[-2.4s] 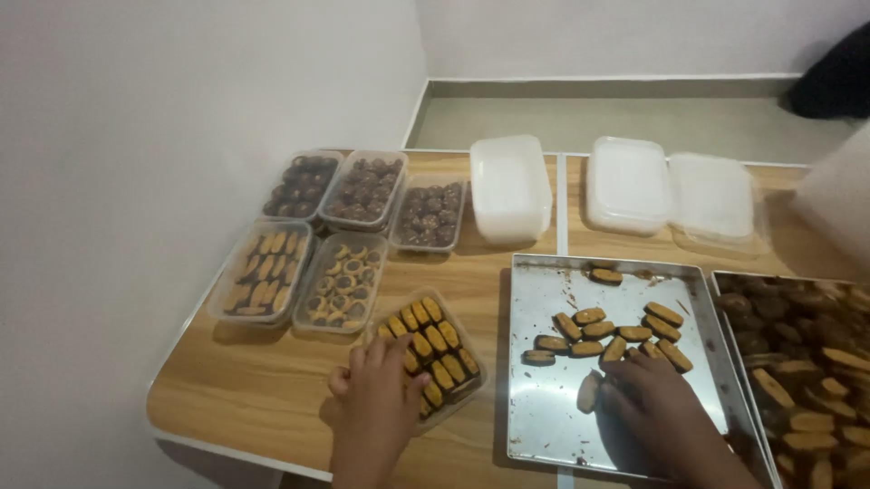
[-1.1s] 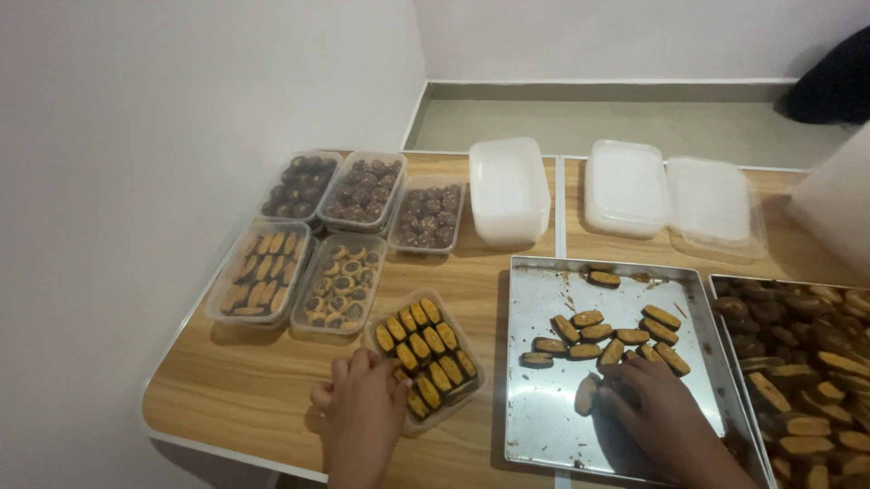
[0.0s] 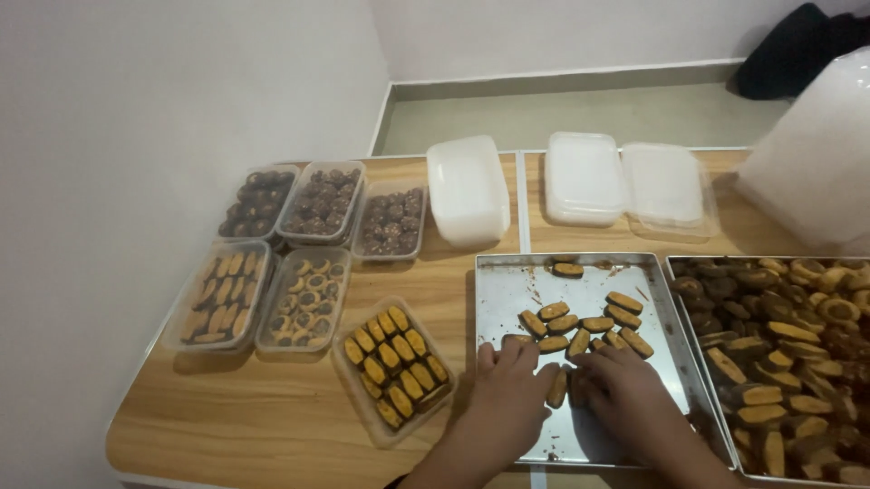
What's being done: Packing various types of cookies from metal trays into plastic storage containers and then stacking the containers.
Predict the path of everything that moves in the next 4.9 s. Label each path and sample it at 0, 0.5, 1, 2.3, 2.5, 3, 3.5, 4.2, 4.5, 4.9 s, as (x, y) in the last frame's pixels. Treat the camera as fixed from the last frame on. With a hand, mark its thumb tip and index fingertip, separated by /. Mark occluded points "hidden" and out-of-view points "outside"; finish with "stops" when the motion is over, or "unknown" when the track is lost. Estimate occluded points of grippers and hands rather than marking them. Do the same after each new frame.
oblong chocolate-edged cookie: (576, 387) (579, 386) (577, 393) (362, 389) stops
left hand: (544, 411)/(552, 371) (556, 406)/(549, 380) (580, 409)/(578, 362) (386, 398)/(364, 385) (380, 393)/(363, 388) (379, 387)/(366, 364) (386, 394)/(367, 371) (371, 394)/(367, 375) (376, 392)/(367, 372) (369, 403)/(360, 383)
right hand: (589, 385)/(572, 362) (601, 389)/(578, 360) (601, 372)/(582, 363) (583, 377)/(576, 361) stops

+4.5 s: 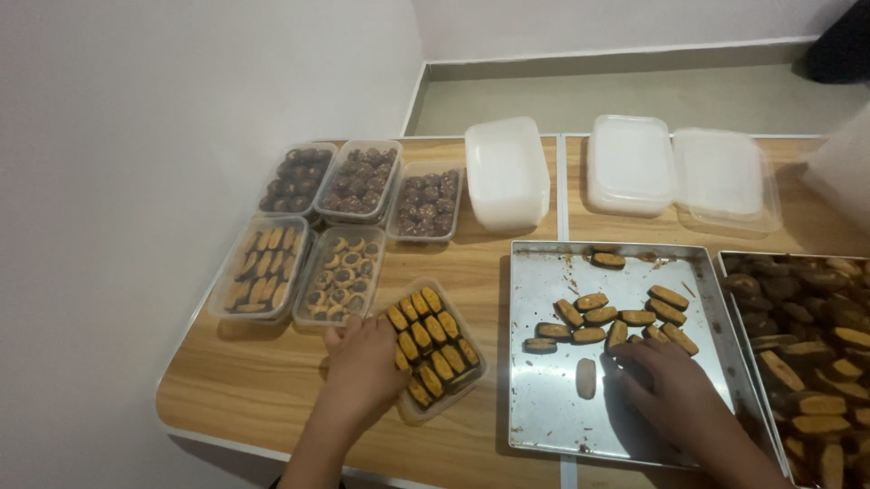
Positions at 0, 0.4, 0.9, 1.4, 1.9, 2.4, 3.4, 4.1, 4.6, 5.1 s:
oblong chocolate-edged cookie: (400, 357) (400, 361) (391, 359) (400, 355) (399, 355) (396, 353) (413, 318) stops
oblong chocolate-edged cookie: (568, 314) (568, 314) (568, 314) (568, 314) (568, 314) (568, 314) (568, 314) hidden hidden (572, 361)
oblong chocolate-edged cookie: (587, 336) (587, 336) (587, 336) (587, 336) (587, 336) (587, 336) (593, 333) (586, 352) (599, 373) (599, 373)
left hand: (406, 369)/(397, 348) (398, 378)/(390, 359) (397, 380)/(392, 343) (407, 368)/(393, 349) (403, 370)/(385, 352) (398, 370)/(388, 364) (576, 382)/(595, 333) (583, 350)/(578, 323) (582, 358)/(582, 336) (557, 358)/(575, 349)
right hand: (616, 376)/(608, 354) (614, 374)/(607, 358) (616, 377)/(607, 359) (615, 378)/(607, 359) (615, 378)/(609, 357) (615, 374)/(608, 359) (628, 369)/(634, 331) (626, 349)/(633, 316) (630, 348)/(625, 330) (636, 349)/(629, 331)

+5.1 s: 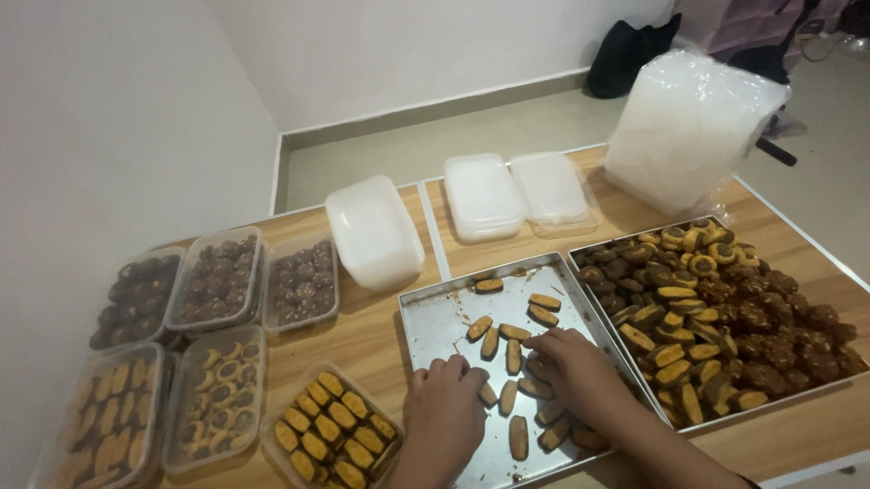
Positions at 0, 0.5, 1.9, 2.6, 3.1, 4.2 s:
oblong chocolate-edged cookie: (485, 394) (492, 390) (379, 423) (380, 422) (379, 418) hidden
oblong chocolate-edged cookie: (419, 423) (419, 423) (419, 423) (419, 423) (419, 423) (352, 447)
left hand: (472, 397)/(486, 380) (514, 397)/(480, 381) (390, 440)/(376, 418) (390, 440)/(375, 405) (387, 440)/(371, 399) (379, 440)/(368, 424)
right hand: (536, 361)/(526, 345) (543, 363)/(525, 345) (532, 368)/(524, 348) (529, 370)/(524, 350) (529, 370)/(524, 352) (525, 385)/(512, 368)

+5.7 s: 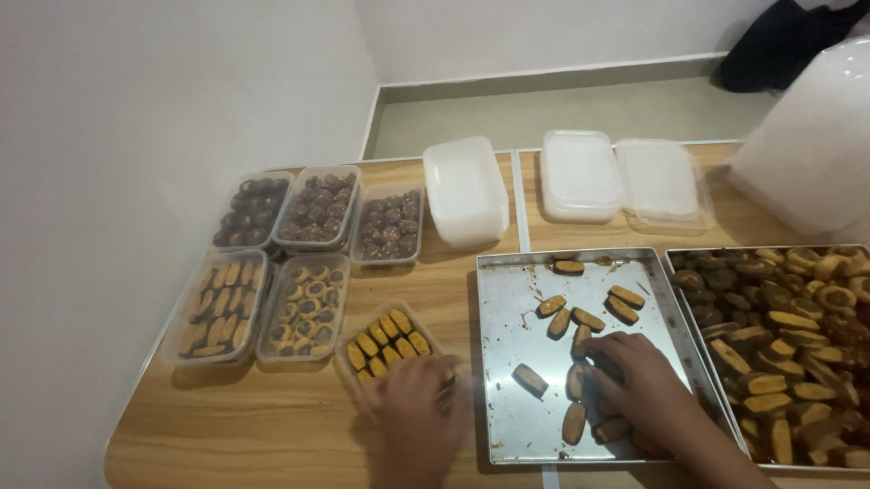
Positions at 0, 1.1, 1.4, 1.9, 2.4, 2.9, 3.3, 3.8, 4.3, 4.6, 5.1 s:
oblong chocolate-edged cookie: (444, 390) (429, 379) stops
oblong chocolate-edged cookie: (530, 380) (441, 369) (409, 384) stops
left hand: (467, 373)/(453, 363) (456, 395)/(451, 371) (415, 405)/(406, 380) (417, 407)/(411, 393) (420, 402)/(416, 388) (405, 398)/(407, 391) (403, 419)/(397, 414) (417, 424)/(399, 416) (417, 423)/(402, 413) (402, 416)/(399, 405) (550, 439)/(552, 422)

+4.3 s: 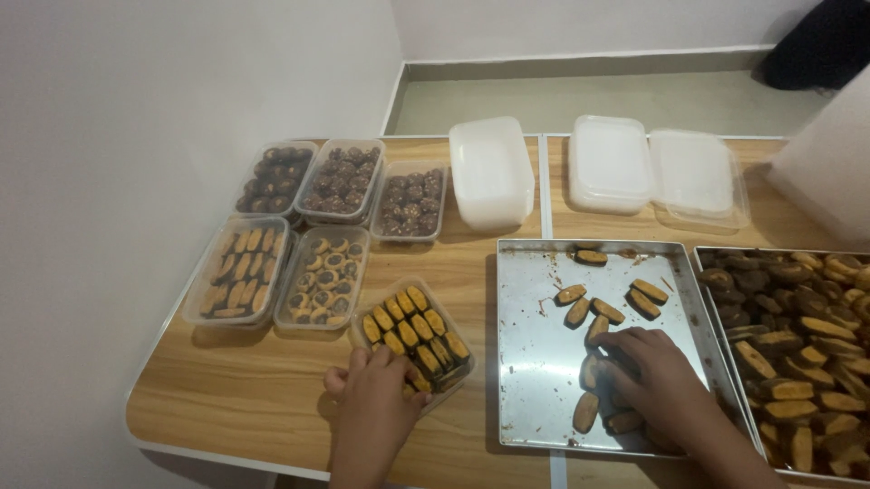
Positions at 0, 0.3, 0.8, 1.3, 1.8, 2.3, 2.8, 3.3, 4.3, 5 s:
oblong chocolate-edged cookie: (589, 371) (589, 371) (589, 371) (589, 371) (589, 367) (583, 384) (580, 384) (432, 351) (415, 373) (418, 370)
left hand: (429, 397)/(415, 386) (415, 388)/(413, 378) (562, 423)/(565, 407) (582, 436)/(589, 389) (580, 387)/(587, 364) (586, 398)/(578, 369) (586, 404)/(570, 382) (444, 368)/(419, 342) (423, 394)/(410, 356) (421, 387)/(412, 352)
right hand: (604, 367)/(592, 345) (603, 365)/(591, 348) (604, 365)/(591, 346) (596, 364)/(590, 346) (613, 360)/(595, 344) (629, 378)/(585, 344) (608, 365)/(605, 346) (589, 367)/(604, 371) (609, 363)/(599, 354) (604, 362)/(599, 354)

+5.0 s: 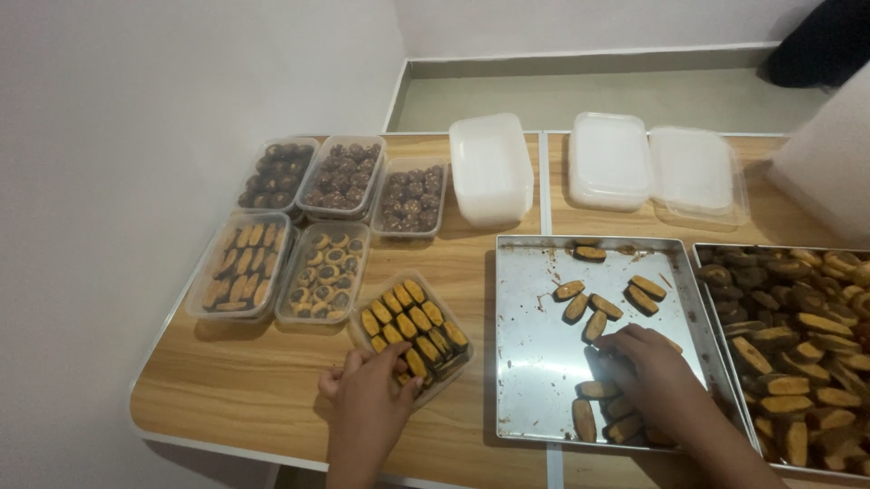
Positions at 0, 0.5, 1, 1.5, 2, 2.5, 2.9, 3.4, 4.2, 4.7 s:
oblong chocolate-edged cookie: (568, 289) (568, 289) (568, 289) (568, 289) (566, 303) (565, 325) (558, 337) (555, 345) (402, 379) hidden
left hand: (419, 381)/(410, 347) (416, 374)/(419, 346) (538, 378)/(561, 374) (547, 351)/(570, 333) (539, 337)/(573, 295) (554, 341)/(574, 315) (530, 347)/(563, 331) (558, 355)/(550, 333) (423, 392)/(399, 377) (427, 391)/(408, 378)
right hand: (601, 358)/(596, 351) (604, 356)/(595, 348) (607, 356)/(608, 348) stops

